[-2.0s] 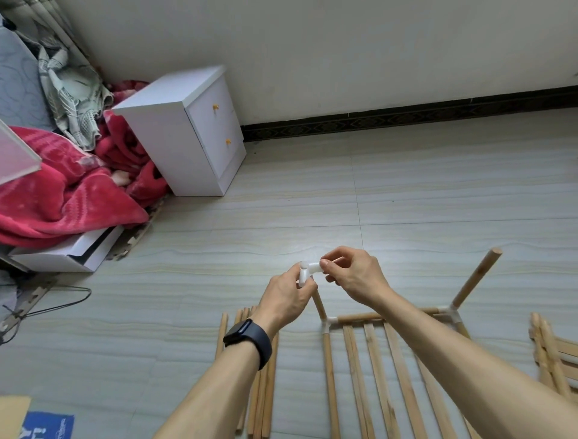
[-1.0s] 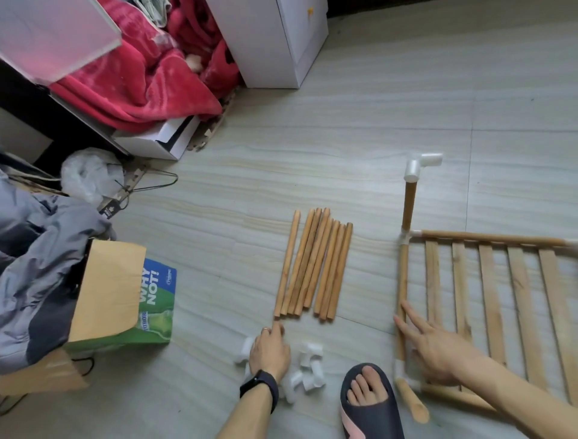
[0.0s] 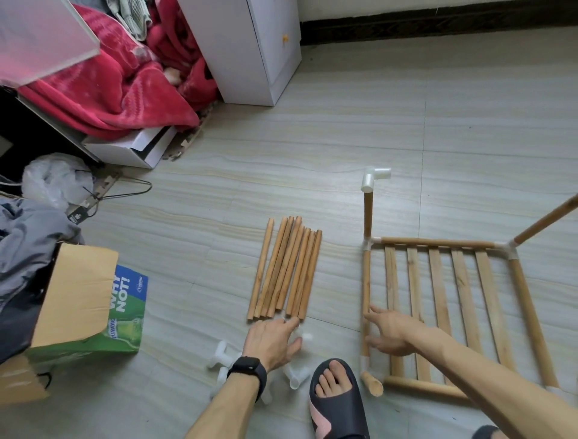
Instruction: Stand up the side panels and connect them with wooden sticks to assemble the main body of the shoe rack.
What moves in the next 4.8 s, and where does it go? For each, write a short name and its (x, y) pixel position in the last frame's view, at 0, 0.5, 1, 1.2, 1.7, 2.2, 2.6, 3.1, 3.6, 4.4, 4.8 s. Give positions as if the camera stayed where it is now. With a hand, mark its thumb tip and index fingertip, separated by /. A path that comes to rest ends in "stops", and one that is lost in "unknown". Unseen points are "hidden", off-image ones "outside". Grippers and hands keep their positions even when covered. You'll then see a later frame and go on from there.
white plastic corner connector: hidden (409, 236) outside outside outside outside outside outside outside outside outside
left hand: (302, 331)/(295, 323) (402, 252)/(392, 226) outside outside outside (404, 191)/(391, 155) (382, 202)/(382, 151) (393, 201)/(397, 151) (386, 204)/(394, 156) (382, 209)/(395, 159) (381, 211)/(394, 159)
right hand: (365, 333)/(362, 306) (422, 230)/(404, 230) outside outside outside outside outside outside outside outside outside

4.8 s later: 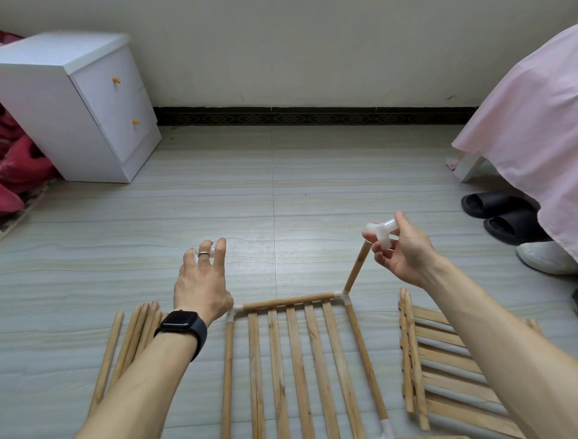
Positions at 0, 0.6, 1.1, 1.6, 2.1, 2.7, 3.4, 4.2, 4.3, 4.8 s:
white plastic corner connector: (204, 252) (204, 253) (205, 251) (207, 251) (212, 241) stops
white plastic corner connector: (383, 232) (381, 224) (378, 234) (366, 237) (366, 234) (380, 242) stops
white plastic corner connector: hidden hidden hidden hidden hidden hidden outside (121, 383) (123, 361) (90, 376)
left hand: (216, 289)/(220, 239) (218, 289)/(220, 239) (221, 289)/(221, 240) (223, 289)/(223, 239) (222, 280)/(228, 234) (213, 285)/(210, 224) outside (116, 343)/(127, 323) (118, 324)/(127, 305) (14, 364)/(104, 365)
right hand: (395, 213)/(371, 229) (371, 217)/(383, 210) (359, 237)/(385, 228) (350, 235)/(368, 231) (361, 231)/(370, 240) (347, 241)/(364, 220) outside (109, 436)/(118, 356) (117, 399)/(119, 347) outside/(119, 370)

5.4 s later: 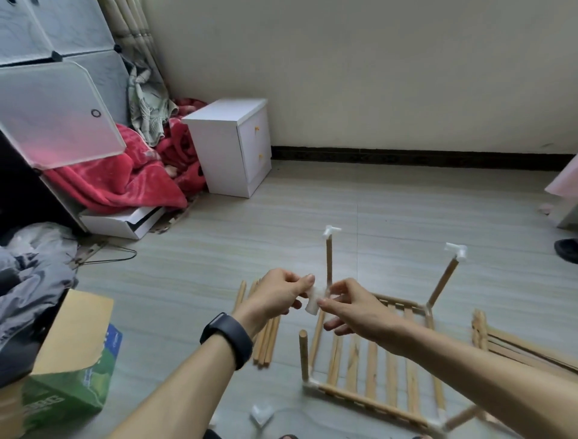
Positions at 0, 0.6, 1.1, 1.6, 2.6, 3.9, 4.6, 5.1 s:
white plastic corner connector: (315, 300) (300, 327) (302, 326) (303, 332) (311, 332) (298, 296) stops
white plastic corner connector: (261, 415) (261, 415) (261, 415) (261, 415) (261, 415) (267, 415) (393, 332) (432, 304)
left hand: (314, 272)/(311, 286) (313, 306)/(318, 300) (304, 313)/(298, 306) (305, 322)/(304, 309) (319, 341)/(318, 329) (269, 423)/(265, 404) (387, 315)/(385, 338) (425, 302)/(420, 306)
right hand: (316, 298)/(324, 291) (302, 326)/(306, 321) (305, 317)/(309, 317) (308, 324)/(308, 336) (449, 370)/(467, 368) (452, 342)/(451, 347) (446, 357)/(447, 364) (430, 302)/(421, 300)

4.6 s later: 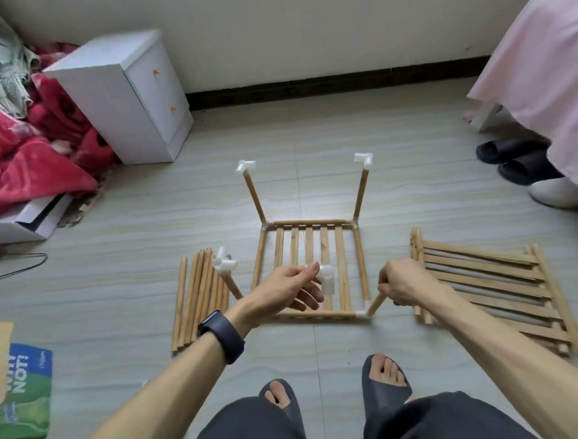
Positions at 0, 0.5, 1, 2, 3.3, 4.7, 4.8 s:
white plastic corner connector: (223, 262) (223, 262) (223, 262) hidden (242, 291) (251, 282) (250, 281)
white plastic corner connector: (326, 278) (358, 242) (359, 249) (395, 268) (403, 253) (422, 267) (421, 266)
left hand: (318, 262)/(322, 284) (350, 240)/(347, 245) (351, 228)/(350, 260) (254, 253)/(251, 257) (242, 263)/(249, 279) (251, 260)/(248, 281) (252, 259)/(251, 281)
right hand: (385, 283)/(386, 289) (355, 239)/(348, 238) (346, 261)/(350, 229) (394, 259)/(396, 269) (391, 252)/(387, 266) (409, 264)/(412, 284) (408, 263)/(411, 284)

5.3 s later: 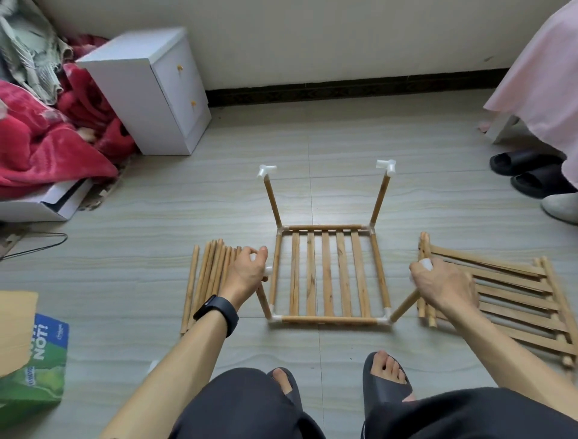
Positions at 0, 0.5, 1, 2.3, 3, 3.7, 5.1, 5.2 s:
wooden slatted rack frame with four posts: (327, 273) (327, 273) (327, 273) (317, 254) (331, 261) (332, 260) (328, 255) (328, 255)
white plastic corner connector: (266, 170) (266, 170) (266, 170) hidden (272, 268) (272, 270) (267, 266) (267, 266)
white plastic corner connector: (266, 270) (258, 267) hidden (371, 269) (416, 262) (430, 267) (423, 253) (423, 253)
white plastic corner connector: (424, 265) (387, 152) stops
round wooden stick: (190, 290) (190, 290) (190, 275) (223, 191) (246, 229) (248, 226) (357, 275) (357, 274)
left hand: (265, 244)/(264, 256) (220, 265)/(220, 274) (193, 312)/(184, 307) (240, 218)/(235, 228) (264, 248)/(261, 253) (265, 251)/(261, 254) (262, 257)/(268, 250) (262, 257)/(267, 251)
right hand: (417, 263)/(426, 276) (270, 255)/(277, 231) (239, 265)/(252, 269) (365, 269)/(362, 257) (400, 272)/(418, 246) (406, 272)/(436, 270) (391, 272)/(375, 280) (390, 269)/(375, 277)

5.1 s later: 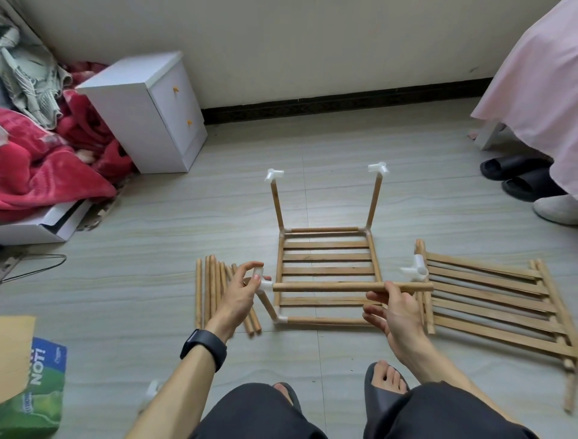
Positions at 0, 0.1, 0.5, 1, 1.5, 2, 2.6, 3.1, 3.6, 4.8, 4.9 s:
white plastic corner connector: (417, 270) (417, 270) (417, 270) (417, 270) (417, 270) (417, 270) (412, 255) (417, 253) (417, 257) (412, 261) (404, 260)
round wooden stick: (352, 287) (351, 285) (353, 285) (353, 273) (343, 272) (342, 273) (326, 280) (327, 278) (323, 281) (332, 274) (332, 274)
left hand: (258, 272)/(264, 264) (258, 272)/(262, 266) (256, 273)/(258, 268) (256, 271)/(257, 266) (252, 269)/(254, 266) (278, 253)/(272, 242) (398, 280)/(395, 263) (395, 276)/(398, 260) (388, 278)/(393, 268) (238, 242)/(238, 247) (239, 249)/(250, 260)
right hand: (385, 282)/(370, 291) (384, 280)/(370, 287) (384, 280)/(370, 286) (384, 266)/(372, 274) (365, 265)/(349, 276) (379, 272)/(369, 289) (409, 246)/(401, 271) (409, 246)/(406, 273) (415, 251)/(403, 275) (401, 253)/(400, 276) (398, 250)/(398, 274)

